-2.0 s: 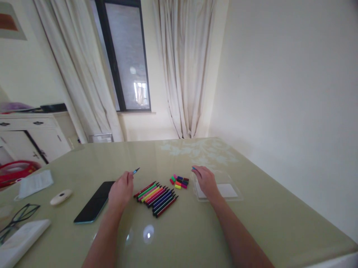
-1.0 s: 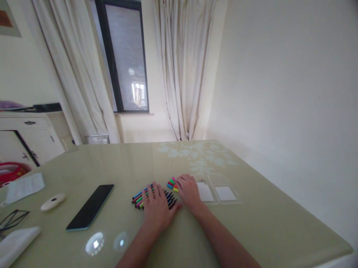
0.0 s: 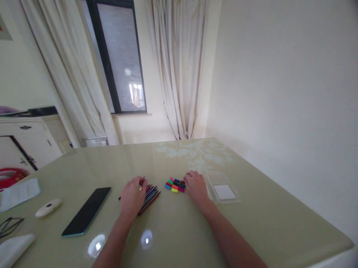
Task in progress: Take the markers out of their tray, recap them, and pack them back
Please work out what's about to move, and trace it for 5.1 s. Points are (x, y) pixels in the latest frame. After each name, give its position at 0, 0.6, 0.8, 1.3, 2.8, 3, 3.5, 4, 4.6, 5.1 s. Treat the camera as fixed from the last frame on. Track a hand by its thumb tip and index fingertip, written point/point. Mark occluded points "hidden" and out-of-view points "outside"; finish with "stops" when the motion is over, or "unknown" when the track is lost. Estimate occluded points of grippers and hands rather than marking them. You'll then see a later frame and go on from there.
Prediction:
brown marker: (150, 203) (159, 202) (159, 191) (163, 187) (178, 221) stops
dark green marker: hidden hidden hidden hidden (154, 197) (155, 198) (161, 190) (164, 192) (166, 193) (170, 214)
left hand: (146, 181)/(145, 182) (159, 200)/(156, 201) (162, 191)/(160, 194) (166, 188)/(166, 188) (156, 198)/(156, 196) (156, 199)/(156, 196) (167, 190)/(168, 191) (171, 192)/(170, 190) (173, 194)/(174, 193) (159, 191)/(160, 196)
right hand: (185, 180)/(184, 182) (184, 180)/(184, 181) (181, 178)/(179, 178) (175, 182)/(171, 182) (182, 183)/(181, 182) (179, 185)/(177, 183) (175, 184)/(172, 181) (174, 186)/(172, 184) (174, 187)/(172, 187) (176, 191)/(176, 192)

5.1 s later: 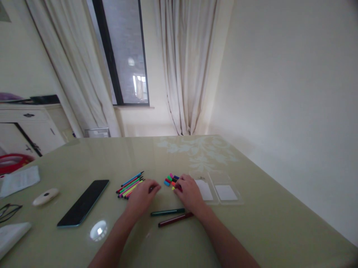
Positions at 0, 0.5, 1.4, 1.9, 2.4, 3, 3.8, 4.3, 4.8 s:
yellow marker: hidden hidden (163, 179) (165, 182) (169, 201) (164, 209) stops
light blue marker: (132, 179) (132, 179) (132, 179) (132, 179) (132, 179) (135, 178) (156, 175) (162, 180) (165, 194)
light blue cap: (167, 184) (167, 184) (167, 184) (167, 184) (167, 184) (170, 186) (174, 173) (174, 178) hidden
yellow cap: (173, 188) (172, 186) (174, 174) (173, 181) hidden hidden hidden hidden hidden
left hand: (158, 187)/(158, 191) (135, 185)/(136, 188) (161, 181)/(163, 180) (164, 183)/(166, 183) (168, 200)/(167, 202) (129, 180)/(128, 182) (152, 177)/(154, 174) (158, 182)/(160, 181) (164, 198)/(164, 198)
right hand: (175, 188)/(175, 189) (174, 186)/(174, 186) (177, 175)/(175, 174) (174, 180)/(172, 179) (173, 188)/(166, 183) (171, 187)/(172, 187) (176, 175)/(175, 172) (175, 178)/(174, 177) (175, 181)/(173, 183)

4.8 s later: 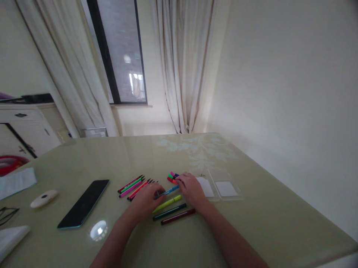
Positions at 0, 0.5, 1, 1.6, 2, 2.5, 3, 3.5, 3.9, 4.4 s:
light blue marker: (167, 192) (169, 205) stops
orange marker: hidden (144, 186) (156, 177) (168, 182) (171, 181) (170, 199) stops
red marker: (130, 184) (130, 184) (130, 184) (130, 184) (130, 184) (130, 184) (135, 180) (161, 177) (164, 177) (169, 180)
red cap: (169, 179) (169, 179) (169, 179) hidden hidden hidden (177, 180) (177, 173) (176, 172) (174, 178)
left hand: (166, 196)/(165, 196) (143, 183)/(143, 184) (154, 180)/(154, 182) (164, 183)/(165, 185) (167, 183)/(168, 185) (168, 193)/(166, 196) (128, 182)/(127, 184) (156, 179)/(159, 177) (159, 180)/(161, 178) (162, 182)/(166, 181)
right hand: (177, 179)/(174, 182) (177, 181)/(177, 182) (175, 176)/(174, 176) (175, 177)/(171, 177) (176, 177)/(173, 178) (172, 184)/(168, 185) (178, 182)/(176, 181) (177, 175)/(175, 174) (177, 173)/(175, 172) (176, 177)/(174, 176)

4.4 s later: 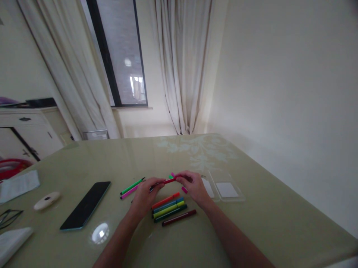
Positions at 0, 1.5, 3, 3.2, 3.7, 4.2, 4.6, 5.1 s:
red marker: (169, 181) (169, 195) stops
bright green marker: (133, 186) (160, 179) (174, 197) (168, 201) stops
black cap: hidden hidden (180, 182) (180, 182) (178, 179) (177, 178) (178, 176) (178, 175)
left hand: (163, 183)/(166, 182) (156, 180)/(157, 179) (170, 196)/(171, 197) (156, 187)/(158, 189) (152, 193)/(151, 193) (147, 189)/(145, 189) (143, 188)/(143, 189) (147, 186)/(147, 188)
right hand: (176, 178)/(175, 177) (178, 176)/(175, 173) (183, 182)/(178, 180) (184, 182)/(179, 181) (181, 179)/(178, 179) (178, 179)/(176, 180) (179, 177)/(175, 177) (179, 176)/(177, 174)

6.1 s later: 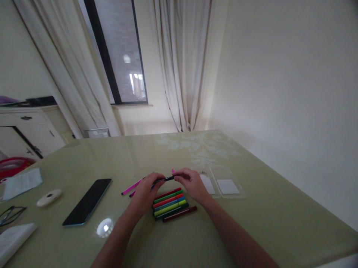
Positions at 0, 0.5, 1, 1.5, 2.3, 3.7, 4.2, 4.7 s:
black marker: (165, 180) (165, 182) (164, 193) stops
pink marker: (133, 187) (133, 187) (140, 181) (152, 174) (165, 179) (165, 197) stops
magenta marker: (133, 194) (133, 194) (133, 194) (133, 194) (133, 194) (145, 182) (159, 178) (166, 179)
pink cap: (173, 171) (173, 171) (176, 175) (178, 177) (176, 175) hidden hidden hidden
left hand: (164, 181)/(166, 181) (167, 184)/(168, 184) (140, 180)/(140, 181) (149, 176)/(150, 176) (164, 180)/(167, 180) (144, 183)/(143, 183) (157, 178)/(158, 179) (163, 180)/(165, 181)
right hand: (175, 177)/(173, 175) (173, 176)/(172, 178) (176, 179)/(175, 181) (178, 177)/(177, 176) (174, 175)/(173, 174) (182, 174)/(182, 174) (180, 172)/(177, 170) (177, 176)/(174, 174)

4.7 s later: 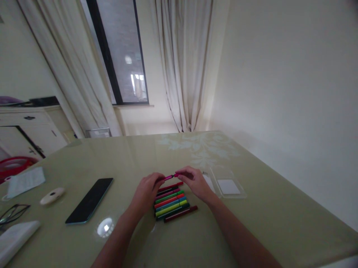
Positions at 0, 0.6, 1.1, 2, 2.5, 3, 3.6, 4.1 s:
magenta marker: (167, 178) (170, 180) (170, 191) (166, 193) stops
dark blue marker: hidden hidden hidden (149, 177) (163, 177) stops
left hand: (164, 179)/(166, 180) (168, 180)/(171, 181) (168, 188)/(167, 190) (146, 180)/(147, 180) (162, 179)/(165, 178) stops
right hand: (178, 175)/(175, 173) (178, 178)/(177, 176) (188, 172)/(184, 170) (182, 172)/(178, 169) (179, 172)/(176, 170) (180, 172)/(177, 170) (181, 170)/(184, 167) (183, 172)/(181, 164)

